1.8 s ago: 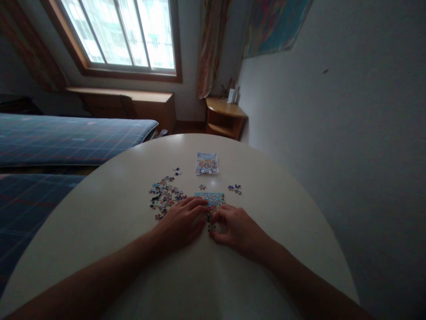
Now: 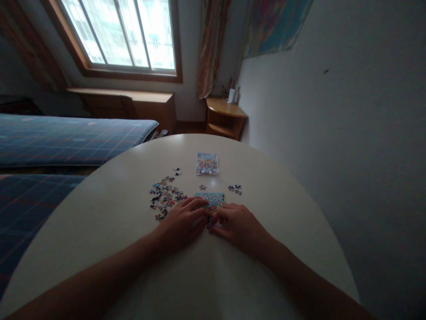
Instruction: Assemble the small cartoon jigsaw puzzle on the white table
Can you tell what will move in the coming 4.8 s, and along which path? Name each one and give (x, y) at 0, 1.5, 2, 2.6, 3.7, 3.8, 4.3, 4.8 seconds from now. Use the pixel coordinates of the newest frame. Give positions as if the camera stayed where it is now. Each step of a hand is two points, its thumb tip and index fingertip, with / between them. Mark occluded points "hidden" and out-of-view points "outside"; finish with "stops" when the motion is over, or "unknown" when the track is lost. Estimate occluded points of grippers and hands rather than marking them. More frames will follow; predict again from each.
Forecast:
light multicolored puzzle piece: (202, 188) (202, 188) (202, 188) (202, 188) (203, 186) (203, 186) (206, 202) (207, 208)
left hand: (203, 219)/(211, 218) (200, 228)/(210, 228) (199, 216)/(208, 215) (192, 202)/(198, 199) (201, 220)/(208, 219) (201, 220)/(208, 220) (202, 209)/(206, 199) (206, 211)/(205, 206)
right hand: (212, 230)/(213, 227) (215, 226)/(213, 212) (213, 229)/(208, 213) (215, 220)/(210, 210) (203, 188)/(203, 186) (203, 188)/(202, 184) (207, 206)/(209, 202) (209, 212)/(206, 205)

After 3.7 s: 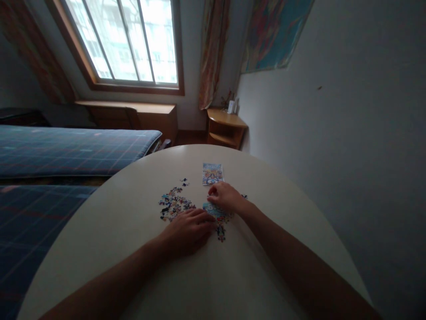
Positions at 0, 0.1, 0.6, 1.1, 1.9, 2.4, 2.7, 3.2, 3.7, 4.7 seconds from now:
light multicolored puzzle piece: (210, 196) (210, 197) (216, 214) (218, 220) (218, 220) (219, 219) (218, 222) (239, 199) (250, 197) (247, 203)
left hand: (210, 231)/(217, 230) (210, 231)/(217, 231) (211, 220)/(215, 210) (216, 222)/(214, 217) (219, 225)/(213, 222) (216, 223)/(215, 221) (217, 225)/(212, 223) (193, 206)/(195, 204) (178, 199)/(176, 198) (178, 199)/(177, 198)
right hand: (209, 199)/(209, 196) (210, 198)/(209, 194) (217, 217)/(218, 213) (220, 223)/(216, 216) (221, 223)/(217, 217) (223, 220)/(217, 216) (223, 223)/(214, 216) (241, 201)/(239, 198) (253, 196)/(249, 195) (249, 203)/(245, 202)

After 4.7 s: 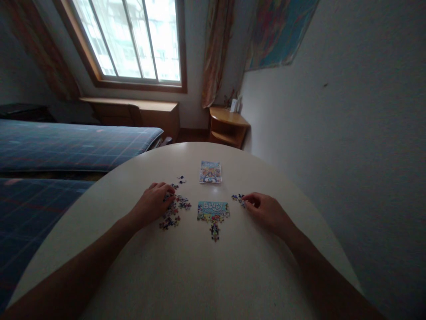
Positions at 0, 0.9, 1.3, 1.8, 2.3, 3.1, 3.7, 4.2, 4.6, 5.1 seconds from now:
light multicolored puzzle piece: (244, 203) (244, 213) (244, 218) stops
colorful puzzle edge piece: (166, 196) (193, 216) (199, 225) (199, 224) (200, 226) (199, 223) stops
left hand: (174, 197)/(174, 195) (192, 211)/(195, 202) (198, 220)/(202, 211) (192, 225)/(198, 212) (193, 225)/(196, 226) (193, 223)/(197, 223) (194, 221)/(199, 221) (195, 222)/(196, 227) (194, 221)/(194, 225) (190, 230)/(195, 227)
right hand: (246, 203)/(242, 202) (219, 223)/(216, 219) (207, 238)/(203, 220) (205, 234)/(201, 223) (203, 232)/(204, 227) (203, 227)/(202, 224) (203, 224)/(205, 220) (203, 225)/(203, 222) (205, 223)/(202, 224) (205, 229)/(202, 227)

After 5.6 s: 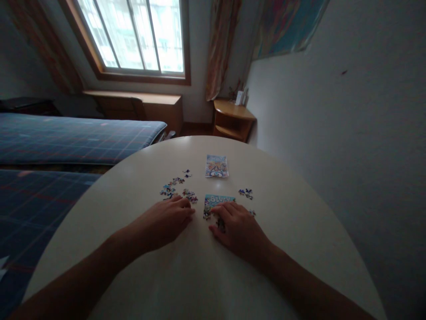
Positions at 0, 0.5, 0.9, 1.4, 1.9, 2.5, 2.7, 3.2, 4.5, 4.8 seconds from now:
dark and white puzzle piece: hidden hidden hidden hidden hidden (167, 190) (168, 193) (170, 190) (173, 199) hidden
left hand: (188, 217)/(192, 220) (181, 212)/(190, 207) (182, 203)/(188, 202) (178, 198)/(182, 199) (171, 183)/(172, 177) (175, 190)/(177, 192) (177, 192)/(179, 195) (178, 190)/(178, 193) (182, 201)/(183, 202) (184, 208)/(187, 207)
right hand: (213, 227)/(210, 213) (213, 239)/(206, 218) (214, 235)/(207, 216) (216, 234)/(209, 215) (217, 232)/(209, 213) (220, 228)/(212, 210) stops

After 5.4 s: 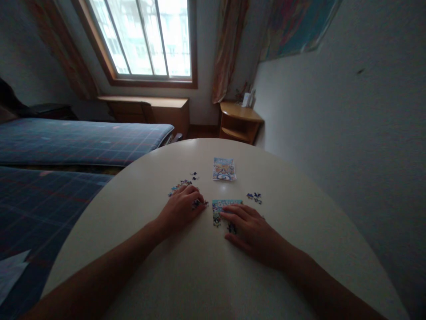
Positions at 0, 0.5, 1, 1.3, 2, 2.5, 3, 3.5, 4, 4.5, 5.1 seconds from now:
yellow-green puzzle piece: hidden hidden (197, 213) (199, 217) (222, 223) (219, 219) (219, 218) (225, 215) (221, 212) (224, 211) (226, 213)
left hand: (205, 204)/(203, 203) (196, 212)/(196, 204) (191, 211)/(193, 211) (194, 214)/(196, 215) (218, 223)/(217, 223) (211, 218)/(215, 219) (214, 216)/(217, 218) (219, 218)/(223, 214) (220, 211)/(220, 213) (221, 212)/(220, 221) (219, 216)/(222, 214)
right hand: (228, 234)/(219, 216) (227, 235)/(219, 217) (227, 235)/(219, 217) (227, 235)/(219, 217) (226, 227)/(223, 223) (226, 227)/(222, 220) (226, 226)/(223, 220) (230, 215)/(228, 216) (226, 219)/(219, 211) (228, 215)/(225, 209) (229, 216)/(226, 212)

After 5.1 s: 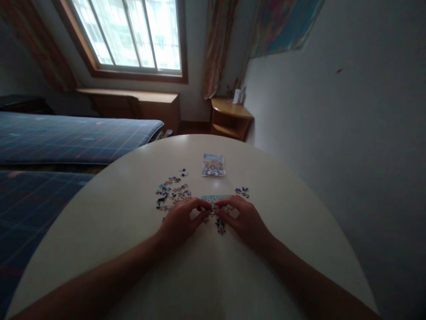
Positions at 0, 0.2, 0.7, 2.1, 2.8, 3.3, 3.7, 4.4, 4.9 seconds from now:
left hand: (207, 211)/(210, 209) (207, 212)/(209, 213) (209, 219)/(210, 220) (206, 221)/(210, 220) (197, 223)/(205, 214) (202, 220)/(207, 219) (202, 217)/(207, 214) (159, 179)/(161, 179) (160, 186)/(162, 187)
right hand: (217, 210)/(214, 207) (216, 214)/(214, 209) (221, 213)/(218, 211) (223, 222)/(216, 221) (217, 230)/(210, 222) (216, 233)/(209, 220) (215, 234)/(207, 213) (217, 231)/(207, 213) (218, 231)/(208, 214)

